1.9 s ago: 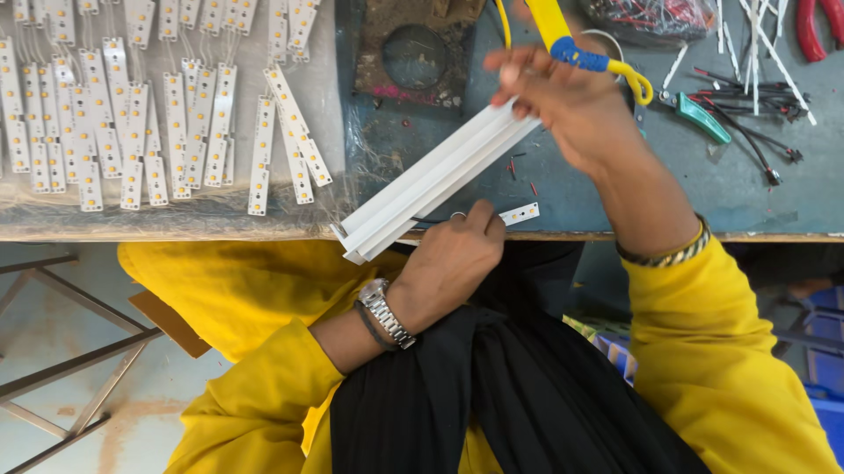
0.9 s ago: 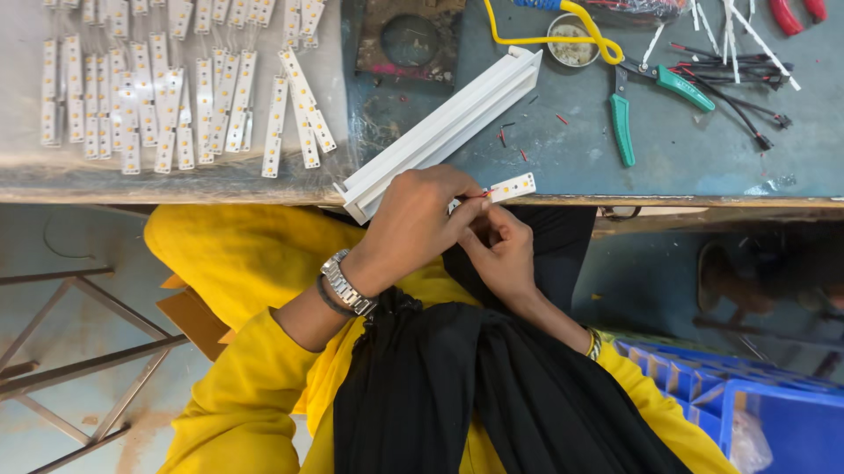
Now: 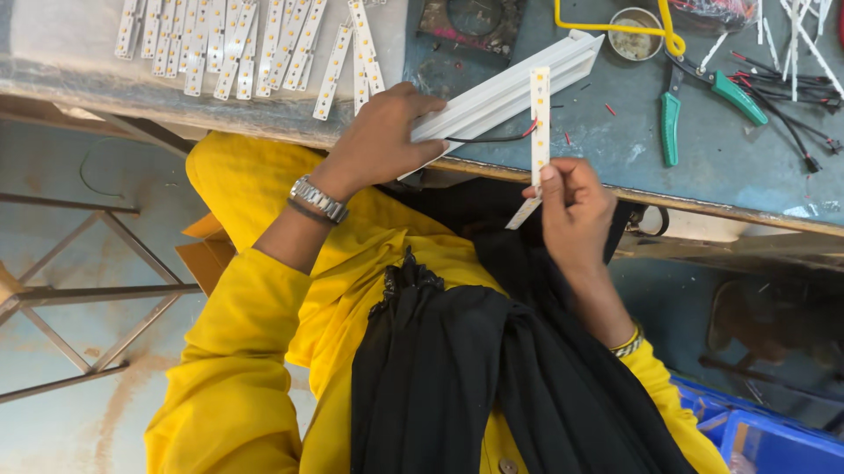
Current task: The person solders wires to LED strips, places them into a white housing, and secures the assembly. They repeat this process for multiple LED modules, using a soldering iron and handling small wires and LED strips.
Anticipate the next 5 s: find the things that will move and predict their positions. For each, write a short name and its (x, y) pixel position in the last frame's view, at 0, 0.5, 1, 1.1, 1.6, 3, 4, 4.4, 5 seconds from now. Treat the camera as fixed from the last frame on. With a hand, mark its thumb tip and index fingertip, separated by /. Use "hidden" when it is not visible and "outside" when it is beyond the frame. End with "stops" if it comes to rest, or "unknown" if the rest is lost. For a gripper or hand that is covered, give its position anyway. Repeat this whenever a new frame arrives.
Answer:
long white light housing: (498, 103) (496, 110) (503, 112) (503, 112) (511, 115) (488, 139) (480, 143) (501, 150) (515, 153)
linked LED strips with wire lead: (541, 132) (529, 99) (543, 151) (543, 150) (569, 141) (543, 166) (504, 168) (530, 181) (534, 145)
left hand: (439, 150)/(438, 111) (409, 126)/(451, 109) (430, 137)/(438, 133) (435, 137)/(439, 131) (447, 164)/(444, 155) (437, 197)/(450, 201) (466, 204)/(490, 212) (489, 198)/(511, 198) (494, 208)/(506, 215)
right hand: (547, 166)/(543, 170) (570, 127)/(568, 131) (587, 153)/(584, 156) (588, 144)/(586, 147) (607, 135)/(599, 141) (555, 207)/(530, 203) (524, 204)/(518, 181) (540, 218)/(533, 195) (548, 176)/(537, 155)

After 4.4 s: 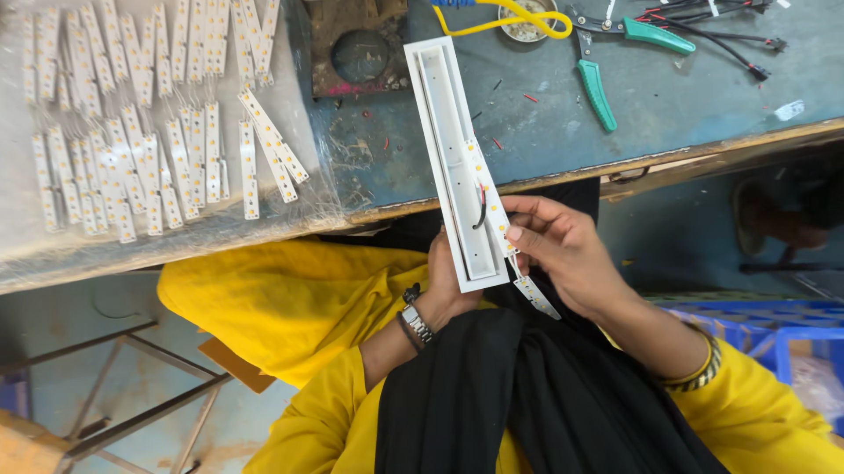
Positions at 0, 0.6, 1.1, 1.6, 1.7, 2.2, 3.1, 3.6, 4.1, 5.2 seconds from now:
long white light housing: (455, 165) (469, 162) (472, 162) (474, 161) (473, 162) (472, 161) (477, 159) (482, 163) (475, 155) (354, 179)
linked LED strips with wire lead: (488, 195) (477, 161) (475, 159) (473, 160) (476, 162) (485, 175) (478, 189) (462, 212) (465, 220) (366, 176)
left hand: (461, 215)/(482, 207) (469, 223)/(483, 224) (466, 219)/(481, 225) (465, 220)/(479, 225) (465, 220)/(478, 226) (466, 222)/(480, 226) (462, 226)/(475, 222) (476, 220)/(483, 217) (475, 273)/(478, 216) (365, 255)/(299, 214)
right hand: (510, 230)/(497, 207) (502, 189)/(486, 168) (492, 187)/(485, 154) (501, 186)/(491, 156) (506, 187)/(496, 157) (539, 173)/(521, 151) (499, 151)/(480, 156) (466, 175)/(455, 185) (469, 183)/(461, 189) (389, 150)/(375, 150)

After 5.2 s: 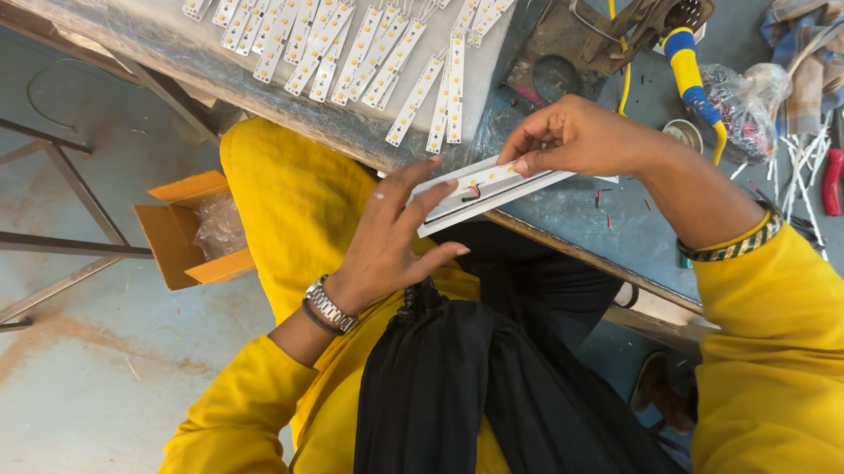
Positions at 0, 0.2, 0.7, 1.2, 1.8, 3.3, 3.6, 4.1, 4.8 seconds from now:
long white light housing: (508, 184) (508, 177) (524, 170) (521, 171) (520, 174) (555, 189) (551, 188) (562, 185) (571, 176)
linked LED strips with wire lead: (481, 180) (476, 181) (504, 166) (520, 166) (518, 173) (551, 185) (548, 182) (560, 181) (567, 178)
left hand: (459, 247)/(445, 180) (477, 226)/(458, 156) (473, 214)/(478, 158) (466, 216)/(470, 161) (465, 218)/(463, 170) (488, 243)/(500, 190) (486, 248)/(491, 200) (499, 240)/(503, 198) (493, 227)/(486, 205)
right hand: (520, 175)/(503, 165) (514, 173)/(497, 165) (529, 169)/(521, 147) (589, 180)/(584, 152) (594, 165)/(578, 150) (451, 255)/(434, 261) (460, 261)/(449, 259) (475, 270)/(475, 254) (476, 272)/(472, 269)

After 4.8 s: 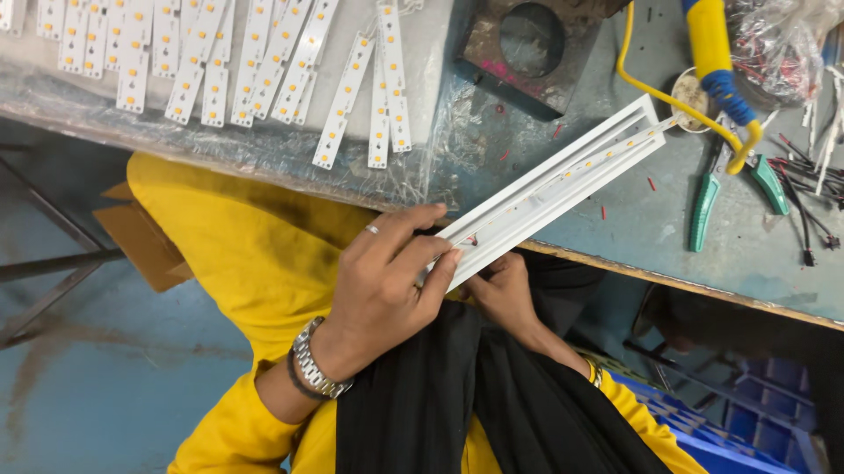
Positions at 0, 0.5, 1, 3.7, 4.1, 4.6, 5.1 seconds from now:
long white light housing: (547, 192) (525, 198) (557, 279) hidden hidden hidden hidden
linked LED strips with wire lead: (543, 195) (529, 187) (577, 272) hidden hidden hidden hidden
long white light housing: outside outside outside outside outside (670, 7) (616, 116)
left hand: (458, 260)/(446, 237) (433, 274)/(430, 225) (462, 315)/(471, 257) outside (531, 253)/(565, 185) (330, 229)/(326, 189) (367, 233)/(360, 200)
right hand: (458, 266)/(455, 261) (445, 274)/(442, 259) (663, 312)/(725, 287) outside outside unknown

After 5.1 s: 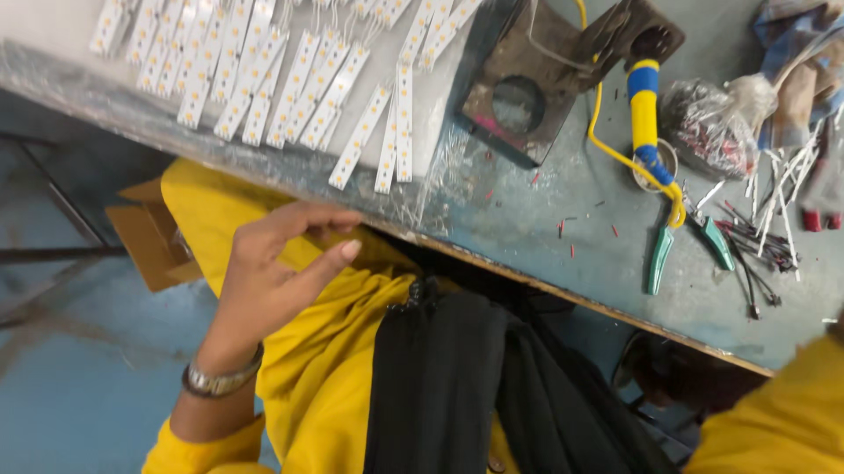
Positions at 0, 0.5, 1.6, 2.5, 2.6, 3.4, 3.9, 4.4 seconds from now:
long white light housing: (573, 165) (517, 259) (492, 283) (390, 216) (382, 211) (402, 202) (329, 184) (235, 179)
black wire lead with red tip: hidden hidden hidden (720, 274) (715, 274) (506, 311) (451, 325) (415, 338)
left hand: (350, 247)/(348, 219) (410, 295)/(406, 247) (403, 306)/(431, 251) unknown

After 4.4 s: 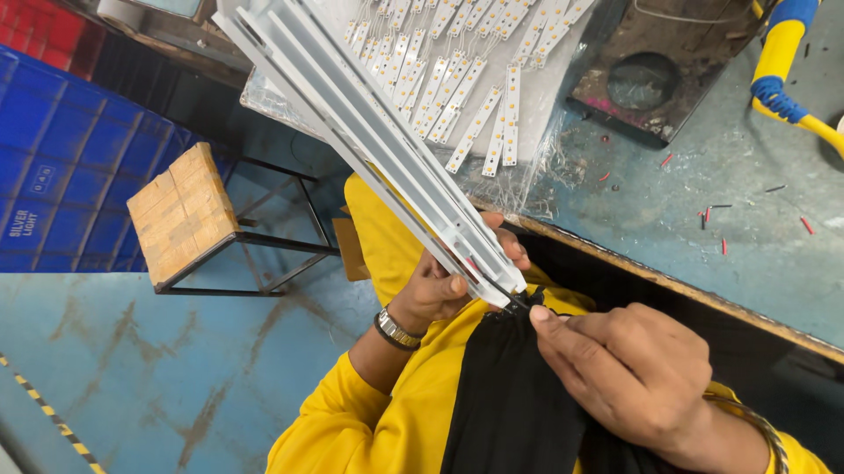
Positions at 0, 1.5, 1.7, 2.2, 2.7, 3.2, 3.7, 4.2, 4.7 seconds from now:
long white light housing: (376, 151) (362, 135) (492, 139) (780, 206) (754, 230) (648, 263) (668, 206) (687, 181) (695, 153)
black wire lead with red tip: (494, 284) (511, 287) (547, 296) (579, 193) (583, 194) (585, 238) (612, 200) (631, 185) (642, 170)
left hand: (462, 285)/(497, 215) (488, 301)/(504, 229) (513, 297)/(527, 253) (558, 272)/(586, 187) (544, 289)/(573, 192) (549, 277)/(577, 247) (571, 232)/(605, 191) (587, 212)/(615, 178) (596, 201)/(625, 145)
right hand: (539, 320)/(549, 322) (551, 322)/(552, 313) (565, 305)/(576, 315) (617, 265)/(641, 268) (635, 296)/(655, 272) (592, 325)/(587, 290) (621, 209)/(624, 189) (654, 184)/(662, 173) (655, 183)/(665, 169)

